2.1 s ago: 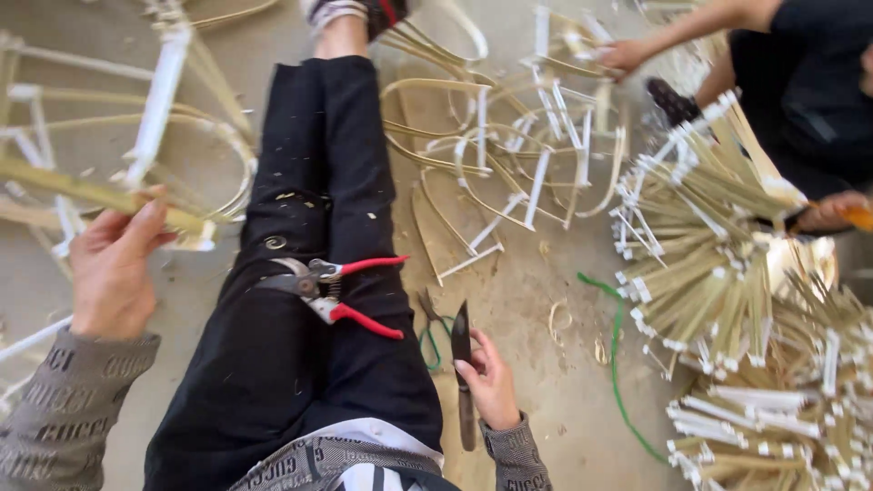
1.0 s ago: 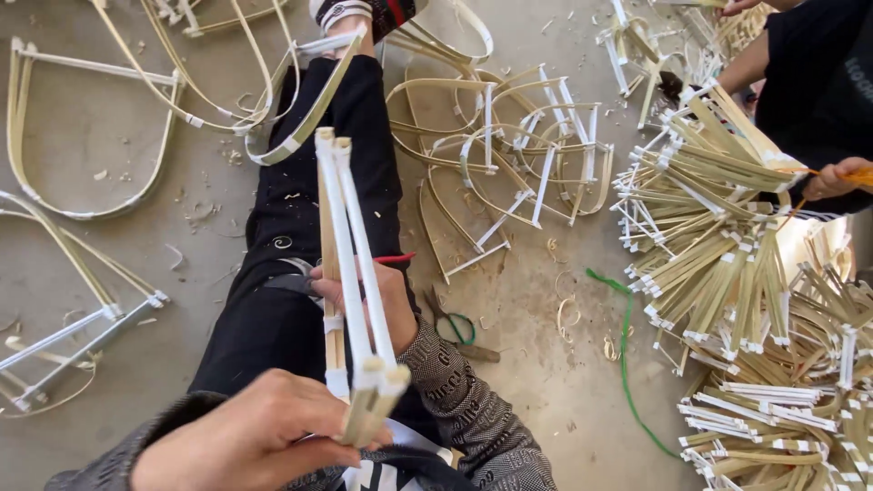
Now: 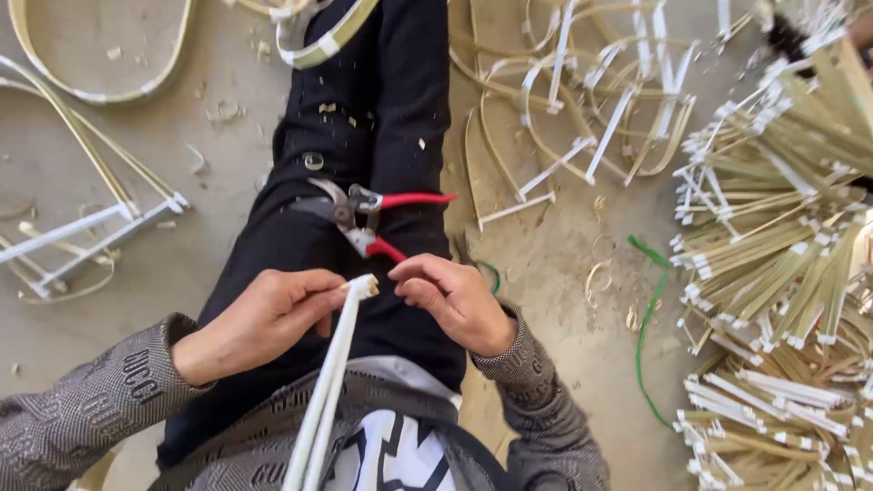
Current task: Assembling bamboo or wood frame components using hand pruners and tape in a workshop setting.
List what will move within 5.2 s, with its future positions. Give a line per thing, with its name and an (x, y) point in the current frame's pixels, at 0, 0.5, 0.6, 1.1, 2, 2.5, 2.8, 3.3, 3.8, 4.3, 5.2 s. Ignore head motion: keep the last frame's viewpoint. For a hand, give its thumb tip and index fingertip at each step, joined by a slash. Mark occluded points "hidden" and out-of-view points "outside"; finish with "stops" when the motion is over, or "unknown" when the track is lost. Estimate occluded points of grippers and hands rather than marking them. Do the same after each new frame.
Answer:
U-shaped bamboo frame with white crossbars: (321, 396) (342, 453) (339, 458) (322, 456) (228, 407) (252, 422) (291, 420) (215, 223) (273, 355) (292, 377) (306, 387)
red-handled pruning shears: (366, 218) (366, 218) (366, 218) (366, 218) (391, 241) (381, 301) (392, 299) (430, 216) (396, 223) (451, 255) (395, 295)
left hand: (340, 295)/(354, 294) (356, 367)/(358, 367) (355, 369)/(356, 368) (358, 359)/(359, 360) (291, 282)/(309, 251) (325, 313)/(352, 289) (331, 309)/(358, 289) (100, 151)/(124, 96) (309, 257)/(325, 210) (320, 263)/(347, 235) (325, 288)/(347, 260)
right hand: (401, 282)/(391, 272) (377, 368)/(379, 366) (378, 369)/(380, 370) (372, 357)/(378, 369) (394, 261)/(388, 221) (388, 328)/(373, 256) (388, 301)/(386, 265) (398, 240)/(395, 217) (339, 254)/(339, 214) (426, 249)/(440, 216) (396, 307)/(390, 248)

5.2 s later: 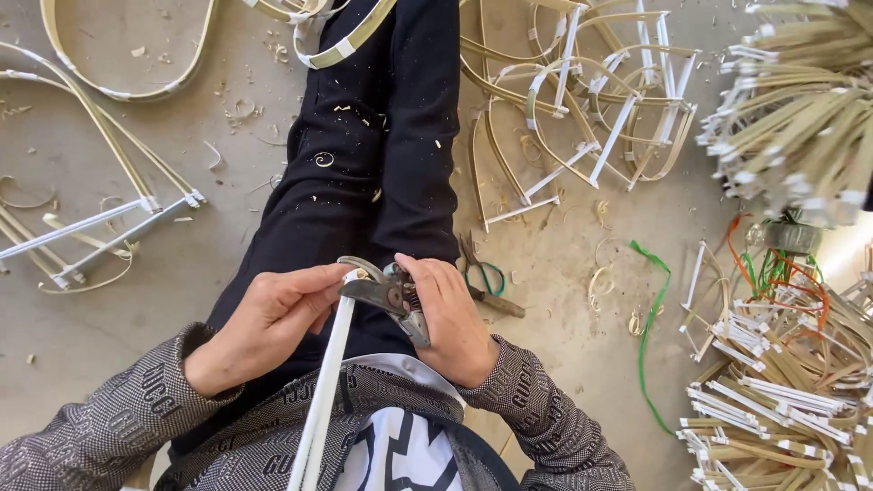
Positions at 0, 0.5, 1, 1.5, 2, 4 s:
U-shaped bamboo frame with white crossbars: (316, 389) (307, 391) (317, 390) (180, 261) (352, 180) hidden
red-handled pruning shears: (402, 297) (392, 299) (395, 288) (391, 241) (367, 258) (367, 258)
left hand: (336, 292)/(358, 264) (334, 297)/(360, 274) (335, 291)/(357, 269) (197, 155)/(224, 112) (214, 159)/(225, 96) unknown
right hand: (405, 312)/(401, 254) (399, 318)/(393, 258) (392, 295)/(393, 259) (369, 286)/(401, 209) (437, 222)/(437, 185) (472, 288)/(494, 275)

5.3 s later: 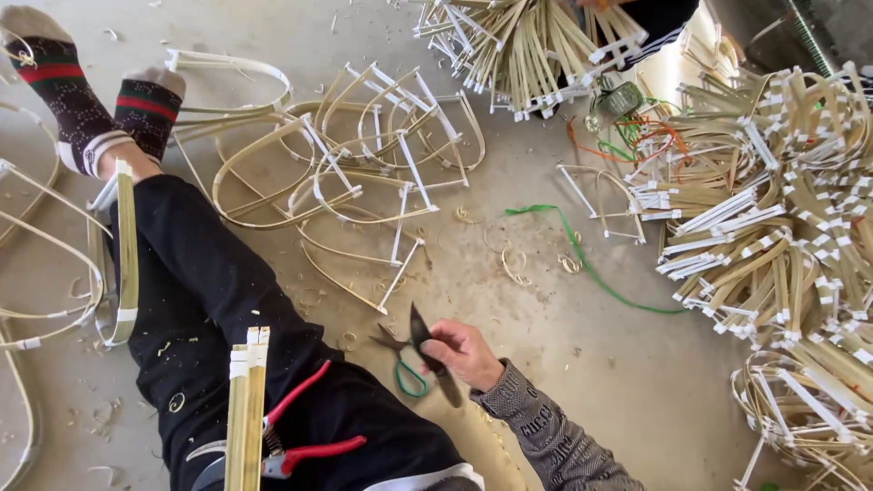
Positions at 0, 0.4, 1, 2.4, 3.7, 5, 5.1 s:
U-shaped bamboo frame with white crossbars: hidden hidden (259, 442) (380, 469) (383, 469) stops
dark-bladed knife: (435, 355) (359, 427) (368, 476) (371, 443) (367, 449) (371, 470) (368, 443)
right hand: (426, 344)/(423, 343) (362, 435)/(353, 433) (325, 467)/(300, 461) (323, 443)/(296, 419) (330, 436)/(304, 417) (336, 452)/(309, 425) (336, 442)/(310, 411)

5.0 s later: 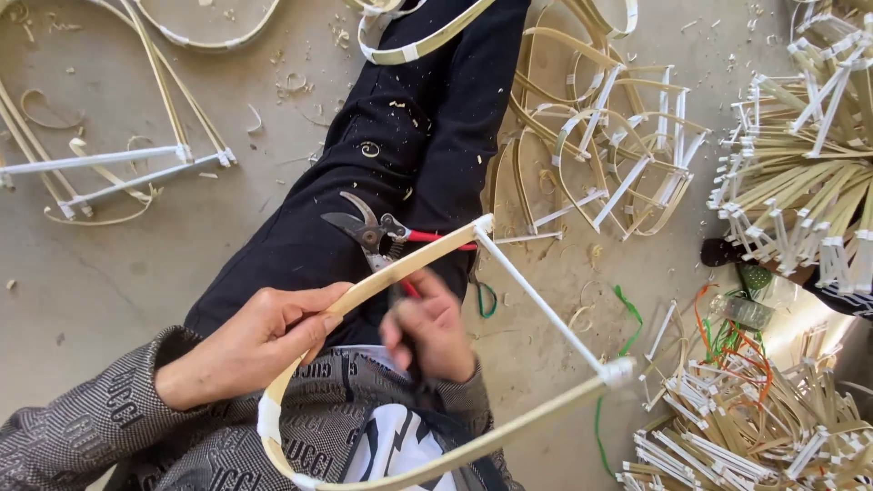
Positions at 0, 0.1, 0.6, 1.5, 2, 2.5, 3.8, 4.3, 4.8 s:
U-shaped bamboo frame with white crossbars: (436, 361) (439, 361) (435, 362) (416, 340) (462, 274) (387, 162) (442, 160) (420, 190) (425, 200)
dark-bladed knife: (411, 348) (429, 330) (428, 335) (443, 328) (439, 340) (386, 364) (420, 307) (430, 320) (433, 329)
left hand: (332, 323)/(367, 287) (331, 324)/(365, 288) (325, 325)/(361, 286) (300, 309)/(325, 268) (321, 312)/(333, 274) (278, 248)/(267, 186) (363, 237)/(383, 211) (351, 272)/(373, 247) (348, 277)/(372, 256)
right hand: (404, 308)/(397, 264) (413, 303)/(409, 257) (411, 297)/(407, 255) (436, 276)/(433, 231) (437, 273)/(425, 237) (384, 320)/(365, 281) (411, 264)/(410, 197) (409, 262)/(398, 236) (428, 258)/(418, 231)

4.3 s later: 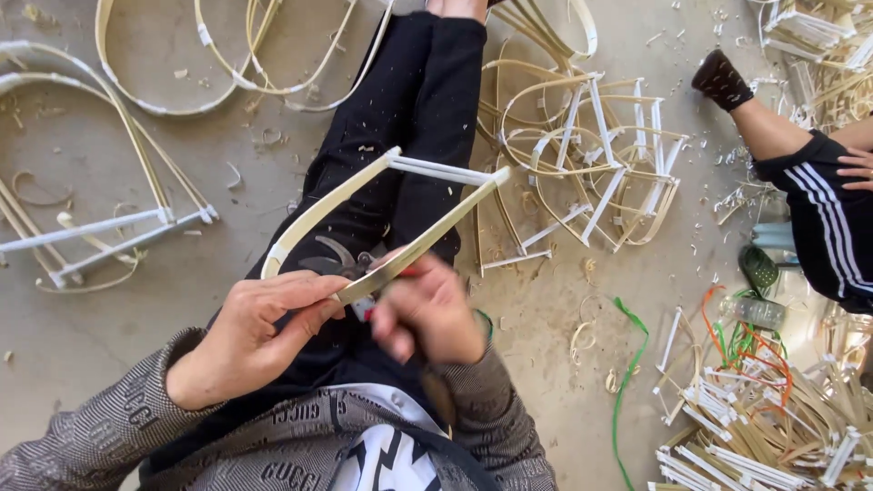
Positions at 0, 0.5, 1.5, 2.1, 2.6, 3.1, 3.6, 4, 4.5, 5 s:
U-shaped bamboo frame with white crossbars: (389, 225) (396, 233) (391, 240) (383, 252) (387, 245) (386, 250) (374, 246) (370, 253) (412, 194) (465, 245)
dark-bladed knife: (416, 348) (420, 356) (393, 341) (442, 325) (444, 322) (422, 365) (424, 361) (434, 364) (491, 318) (466, 317)
left hand: (331, 309)/(350, 283) (331, 314)/(352, 291) (335, 312)/(357, 287) (332, 324)/(353, 300) (323, 318)/(346, 296) (316, 319)/(339, 297) (317, 329)/(338, 305) (317, 334)/(337, 308) (244, 314)/(277, 290) (287, 340)/(318, 327)
right hand: (389, 294)/(377, 270) (408, 287)/(396, 263) (380, 313)/(366, 287) (424, 281)/(413, 263) (417, 280)/(403, 256) (397, 307)/(379, 273) (401, 305)/(389, 277) (413, 295)/(400, 267) (488, 300)/(486, 293) (471, 269)/(460, 253)

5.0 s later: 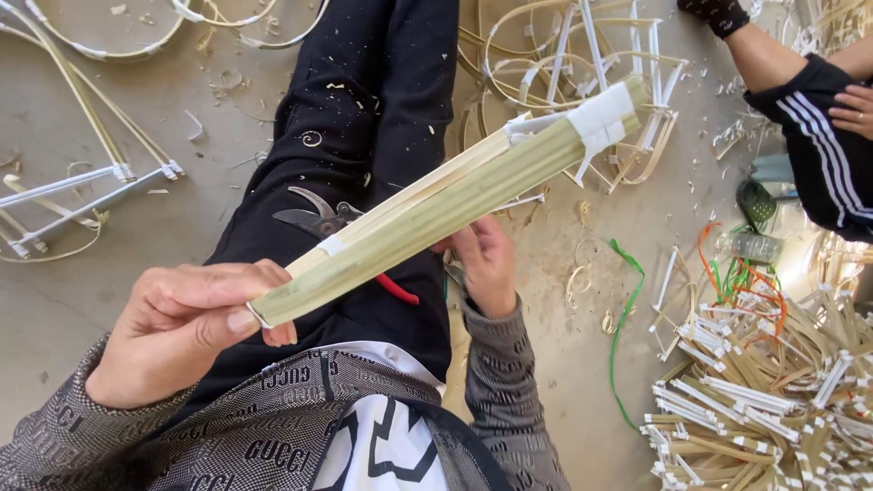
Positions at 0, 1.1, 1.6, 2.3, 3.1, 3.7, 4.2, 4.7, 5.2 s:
U-shaped bamboo frame with white crossbars: (443, 205) (274, 260) (255, 365) (294, 390) (294, 392) (298, 365) (270, 393) (299, 396) (309, 393)
red-handled pruning shears: (344, 229) (344, 229) (366, 234) (400, 281) (397, 267) (388, 238) (404, 261) (456, 279) (417, 276)
dark-bladed knife: (457, 277) (481, 314) stops
left hand: (250, 323)/(283, 307) (232, 125)/(246, 92) (293, 249)/(318, 230) (314, 279)/(334, 264) (291, 275)/(323, 250) (321, 381)/(371, 338) (309, 272)/(333, 253) (317, 273)/(334, 250) (320, 273)/(339, 257)
right hand: (458, 227)/(446, 210) (280, 419)/(298, 373) (386, 267)/(378, 201) (402, 298)/(399, 236) (390, 269)/(391, 247) (350, 255)/(347, 226) (374, 280)/(367, 248) (417, 264)/(433, 225) (407, 295)/(404, 240)

